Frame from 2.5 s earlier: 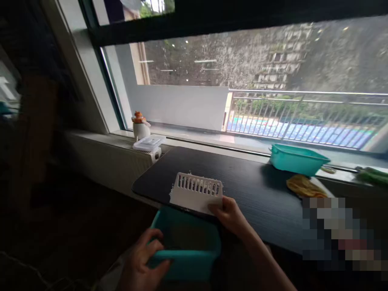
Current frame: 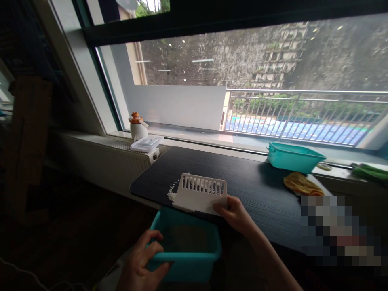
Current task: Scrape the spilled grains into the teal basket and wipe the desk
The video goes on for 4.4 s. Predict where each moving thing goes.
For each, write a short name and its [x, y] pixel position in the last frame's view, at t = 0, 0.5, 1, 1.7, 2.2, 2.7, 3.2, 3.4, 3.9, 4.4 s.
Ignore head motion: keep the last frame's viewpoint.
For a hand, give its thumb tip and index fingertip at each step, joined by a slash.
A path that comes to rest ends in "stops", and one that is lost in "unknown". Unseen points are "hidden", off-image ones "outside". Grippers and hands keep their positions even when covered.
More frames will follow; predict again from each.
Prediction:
white slotted plastic scraper: [202, 194] [200, 188] [210, 189] [209, 198] [212, 196] [208, 197] [204, 200] [204, 196] [232, 193] [228, 198]
spilled white grains: [174, 195] [174, 195] [179, 190] [179, 190] [179, 190] [178, 190] [187, 180] [181, 184] [187, 189] [188, 188]
right hand: [212, 206]/[208, 199] [207, 199]/[205, 193] [218, 201]/[216, 195] [221, 210]/[216, 204] [224, 209]/[218, 202] [220, 211]/[215, 205] [217, 212]/[211, 208] [215, 209]/[209, 204] [240, 207]/[237, 202] [238, 211]/[234, 206]

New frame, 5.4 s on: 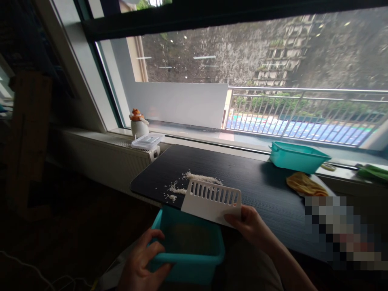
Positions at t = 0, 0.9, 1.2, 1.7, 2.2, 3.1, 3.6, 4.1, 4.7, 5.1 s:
white slotted plastic scraper: [213, 202] [198, 190] [193, 194] [192, 194] [225, 191] [228, 200] [232, 194] [225, 200] stops
teal plastic basket: [187, 245] [173, 237] [173, 237] [173, 238] [190, 248] stops
spilled white grains: [185, 184] [171, 190] [193, 175] [196, 177] [187, 185] stops
left hand: [167, 257]/[163, 262] [155, 248]/[152, 254] [152, 248]/[150, 253] [153, 248]/[151, 253] [165, 262]/[163, 267] [168, 262]/[165, 266] [172, 259]/[165, 265] [171, 260]/[165, 266] stops
right hand: [225, 216]/[218, 210] [205, 203]/[203, 200] [201, 207]/[198, 205] [202, 207]/[199, 205] [233, 204]/[230, 200] [241, 215]/[235, 208] [241, 210]/[238, 203] [237, 214]/[231, 207] [238, 216]/[232, 210] [235, 215]/[229, 209]

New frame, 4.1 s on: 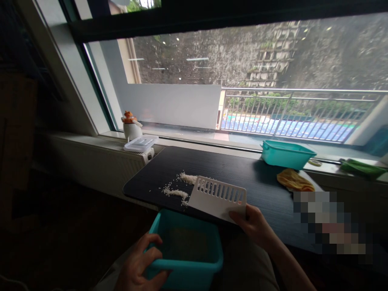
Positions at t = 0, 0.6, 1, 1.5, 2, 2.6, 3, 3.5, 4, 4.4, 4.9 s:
white slotted plastic scraper: [218, 199] [218, 200] [216, 201] [214, 199] [206, 197] [216, 187] [210, 193] [208, 194] [210, 195] [210, 196] [206, 196]
right hand: [229, 212]/[224, 205] [230, 213]/[225, 208] [227, 213]/[222, 208] [228, 212]/[221, 206] [217, 208]/[212, 202] [223, 201]/[221, 196] [220, 204]/[217, 200] [220, 206]/[216, 200] [220, 207]/[217, 202] [220, 209]/[217, 201] [218, 208]/[214, 202]

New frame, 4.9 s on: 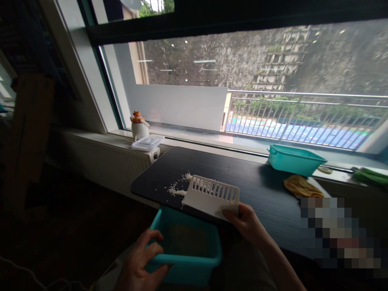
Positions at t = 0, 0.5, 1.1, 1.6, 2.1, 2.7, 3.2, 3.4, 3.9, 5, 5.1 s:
white slotted plastic scraper: [212, 198] [209, 200] [200, 194] [215, 185] [212, 193] [212, 197] [214, 202] [215, 200] [212, 202] [205, 192] [205, 193]
left hand: [166, 257]/[161, 264] [165, 258]/[161, 263] [159, 254]/[157, 259] [159, 254]/[156, 260] [159, 256]/[157, 259] [159, 257]/[157, 261] [159, 257]/[157, 262] [160, 257]/[158, 263] [160, 258]/[159, 263] [157, 256]/[157, 259] [157, 256]/[157, 260]
right hand: [224, 211]/[220, 204] [222, 212]/[216, 206] [209, 205]/[205, 202] [220, 196]/[218, 194] [221, 203]/[218, 199] [222, 207]/[219, 203] [226, 212]/[222, 207] [226, 212]/[222, 207] [224, 213]/[220, 208] [215, 204]/[211, 200] [214, 204]/[212, 200]

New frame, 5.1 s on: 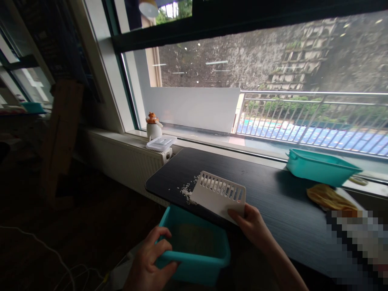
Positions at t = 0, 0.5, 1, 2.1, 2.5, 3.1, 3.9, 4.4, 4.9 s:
white slotted plastic scraper: [219, 196] [215, 199] [216, 199] [220, 196] [215, 195] [224, 197] [222, 197] [215, 198] [208, 198]
right hand: [229, 209]/[226, 204] [227, 211]/[222, 206] [229, 211]/[223, 206] [229, 209]/[226, 206] [226, 208]/[223, 204] [234, 210]/[231, 205] [231, 211]/[228, 206] [225, 212]/[221, 208] [219, 209]/[215, 203]

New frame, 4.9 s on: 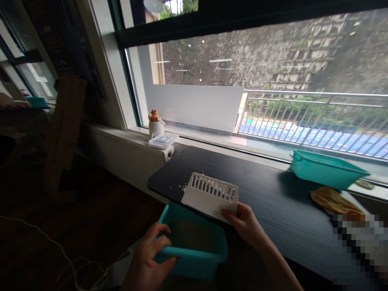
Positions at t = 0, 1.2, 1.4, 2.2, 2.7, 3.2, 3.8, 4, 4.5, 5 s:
white slotted plastic scraper: [210, 197] [223, 201] [217, 202] [212, 198] [214, 198] [215, 198] [214, 201] [217, 203] [214, 197] [209, 196]
teal plastic basket: [192, 241] [192, 241] [191, 241] [189, 239] [194, 244] [199, 246] [182, 251] [184, 244] [184, 238] [184, 238]
spilled white grains: [184, 188] [191, 190] [191, 185] [207, 179] [188, 187] [187, 190] [187, 190] [192, 184] [186, 188] [211, 181]
left hand: [170, 250]/[170, 256] [171, 251]/[170, 258] [171, 251]/[170, 256] [168, 250]/[168, 254] [174, 258]/[173, 260] [181, 263]/[185, 262] [156, 256]/[163, 260] [159, 251]/[168, 254] [162, 244]/[174, 243] [163, 241]/[174, 240]
right hand: [222, 209]/[217, 203] [233, 215]/[228, 210] [229, 215]/[224, 211] [225, 211]/[220, 209] [224, 213]/[221, 212] [225, 212]/[221, 210] [224, 216]/[221, 210] [228, 216]/[223, 213] [225, 213]/[220, 210] [221, 213]/[217, 210]

